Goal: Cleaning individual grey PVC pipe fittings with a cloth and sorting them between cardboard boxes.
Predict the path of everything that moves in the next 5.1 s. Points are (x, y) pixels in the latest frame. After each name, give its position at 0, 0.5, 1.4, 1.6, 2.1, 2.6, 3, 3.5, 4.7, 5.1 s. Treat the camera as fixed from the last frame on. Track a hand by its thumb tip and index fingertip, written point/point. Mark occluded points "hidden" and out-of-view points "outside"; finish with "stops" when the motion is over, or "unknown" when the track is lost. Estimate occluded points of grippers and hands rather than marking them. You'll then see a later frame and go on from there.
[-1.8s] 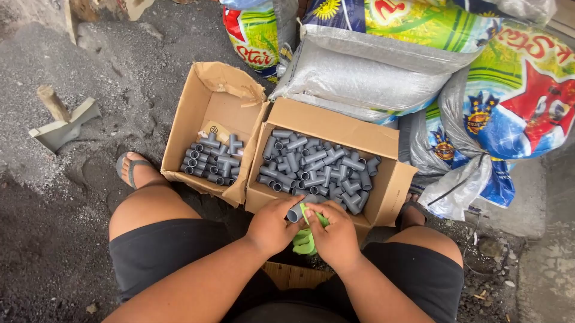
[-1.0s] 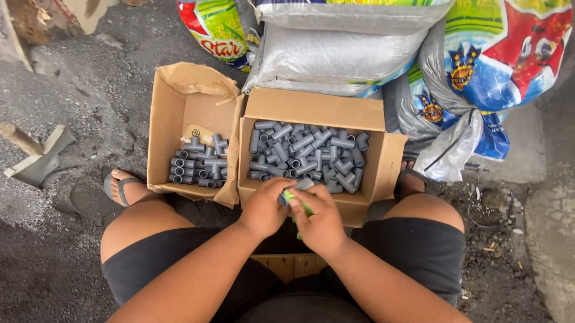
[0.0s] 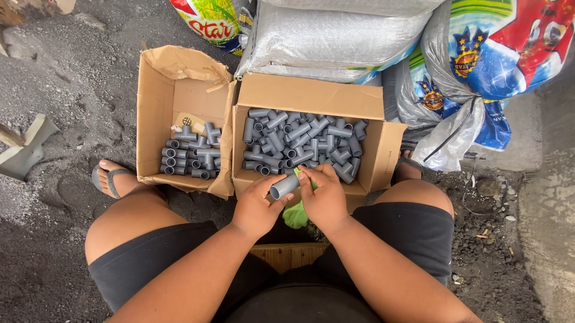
green cloth: (296, 212) (296, 209) (294, 214) (296, 208) (297, 210) (297, 210) (284, 213) (284, 208) (288, 204) (287, 202)
grey PVC tee fitting: (286, 186) (285, 180) (281, 184) (280, 177) (280, 175) (281, 177) (282, 175) (282, 173) (276, 182) (279, 185)
left hand: (289, 194)/(285, 176) (285, 190)/(281, 173) (281, 183)/(280, 178) (284, 186)/(272, 178) (285, 185)/(282, 179) (279, 184)/(287, 192) (275, 185)/(288, 186) (273, 179)/(277, 180) (269, 178)/(274, 189) (274, 181)/(281, 194)
right hand: (303, 175)/(300, 166) (295, 186)/(293, 182) (294, 183)/(290, 178) (289, 188)/(288, 182) (293, 182)/(293, 177) (289, 185)/(290, 181) (283, 192)/(279, 191) (282, 186)/(282, 177) (292, 175)/(291, 166) (289, 183)/(284, 174)

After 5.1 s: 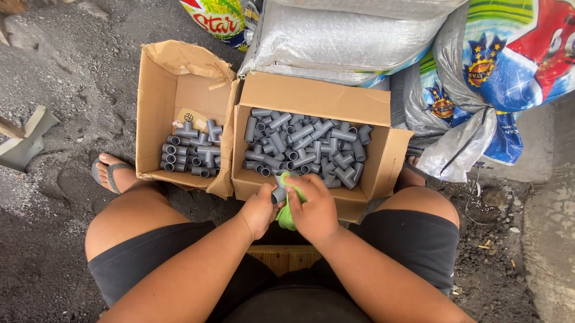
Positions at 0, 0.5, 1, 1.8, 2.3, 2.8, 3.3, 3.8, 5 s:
green cloth: (287, 210) (276, 207) (273, 210) (274, 210) (277, 205) (286, 211) (277, 207) (278, 206) (324, 182)
grey PVC tee fitting: (280, 189) (274, 185) (267, 187) (275, 185) (279, 188) (286, 191) (275, 188) (277, 188) (210, 152)
left hand: (275, 185)/(281, 199) (265, 190)/(275, 205) (258, 187)/(273, 201) (266, 187)/(279, 204) (268, 190)/(278, 205) (277, 189)/(280, 195) (262, 185)/(273, 206) (267, 186)/(278, 205) (208, 156)/(214, 168)
right hand: (290, 190)/(285, 181) (273, 201)/(267, 193) (277, 188)/(274, 183) (281, 196)/(279, 191) (280, 188)/(280, 185) (302, 184)/(298, 180) (284, 192)/(283, 187) (293, 182)/(288, 178) (340, 151)/(336, 155)

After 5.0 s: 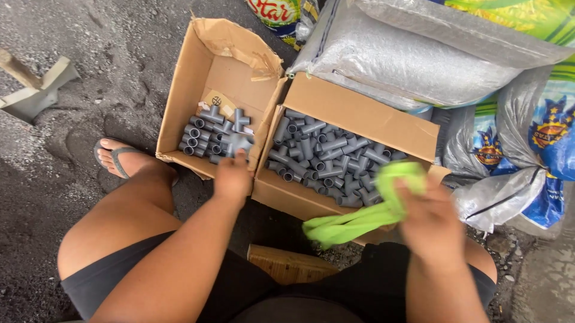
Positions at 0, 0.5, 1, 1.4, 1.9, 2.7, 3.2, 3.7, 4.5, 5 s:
green cloth: (370, 212) (420, 197) (465, 193) (416, 207) (386, 181) (378, 176) (391, 198) (387, 207) (392, 202) (390, 203)
grey PVC tee fitting: (236, 143) (214, 146) stops
grey PVC tee fitting: hidden hidden hidden hidden hidden (341, 159) (330, 200) (322, 203) (336, 196) (337, 196)
left hand: (241, 151)/(242, 163) (214, 146)/(208, 156) (251, 158)/(244, 151) (308, 195)/(304, 180) (328, 186)/(327, 168) (343, 165)/(333, 156) (331, 200)/(320, 188) (329, 202)/(317, 197) stops
right hand: (397, 185)/(389, 186) (485, 170)/(483, 180) (522, 186)/(505, 181) (481, 196)/(473, 211) (403, 174)/(394, 178) (379, 170)/(371, 178) (341, 205)/(338, 192) (337, 215)/(335, 203) (349, 208)/(348, 191) (340, 212)/(337, 199)

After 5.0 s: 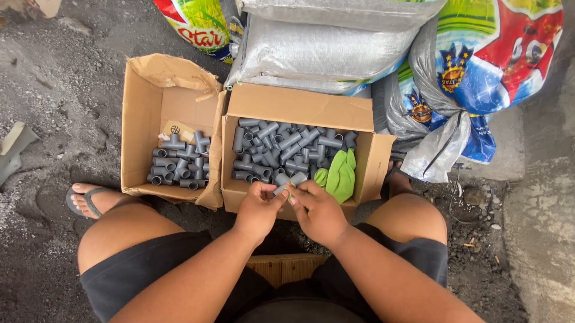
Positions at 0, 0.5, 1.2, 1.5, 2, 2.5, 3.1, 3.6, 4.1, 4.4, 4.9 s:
left hand: (286, 191)/(276, 190) (281, 190)/(280, 183) (274, 193)/(279, 185) (266, 188)/(276, 184) (274, 182)/(277, 181) (287, 182)/(273, 171) (283, 182)/(269, 170) (276, 198)/(277, 180) (278, 197)/(275, 179) (278, 182)/(275, 175) (283, 183)/(279, 174)
right hand: (294, 196)/(289, 185) (297, 192)/(291, 181) (287, 195)/(286, 185) (280, 195)/(276, 190) (282, 197)/(295, 158) (282, 200)/(310, 149) (275, 207)/(307, 183) (277, 210)/(311, 199) (276, 205)/(299, 165) (284, 195)/(285, 168) (292, 184)/(295, 168)

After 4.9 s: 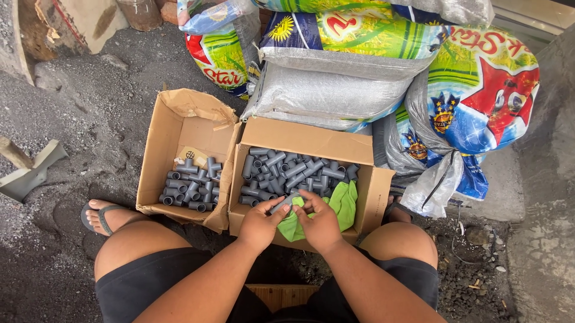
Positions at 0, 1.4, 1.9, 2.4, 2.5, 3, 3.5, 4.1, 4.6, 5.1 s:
left hand: (288, 207)/(284, 198) (288, 221)/(280, 194) (287, 221)/(281, 192) (292, 221)/(286, 191) (290, 220)/(281, 189) (291, 219)/(285, 204) (288, 215)/(279, 203) (279, 205)/(280, 223) (279, 204)/(286, 224) (280, 205)/(288, 225)
right hand: (296, 208)/(300, 193) (290, 214)/(287, 206) (290, 216)/(286, 209) (298, 205)/(298, 202) (296, 209)/(296, 205) (290, 213)/(289, 209) (300, 206)/(300, 203) (293, 209)/(294, 206) (294, 209)/(292, 204) (292, 214)/(288, 203)

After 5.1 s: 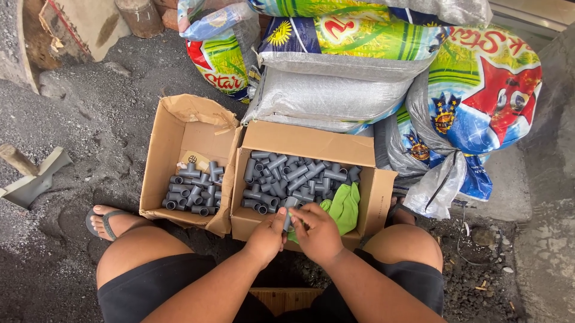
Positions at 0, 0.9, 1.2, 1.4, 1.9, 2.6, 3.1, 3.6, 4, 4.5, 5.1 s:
left hand: (283, 209)/(291, 229) (283, 208)/(287, 233) (289, 215)/(294, 226) (287, 214)/(293, 221) (288, 216)/(294, 224) (286, 211)/(291, 232) (289, 216)/(290, 235) (293, 226)/(278, 222) (292, 228)/(278, 223) (291, 226)/(275, 223) (288, 228)/(277, 225)

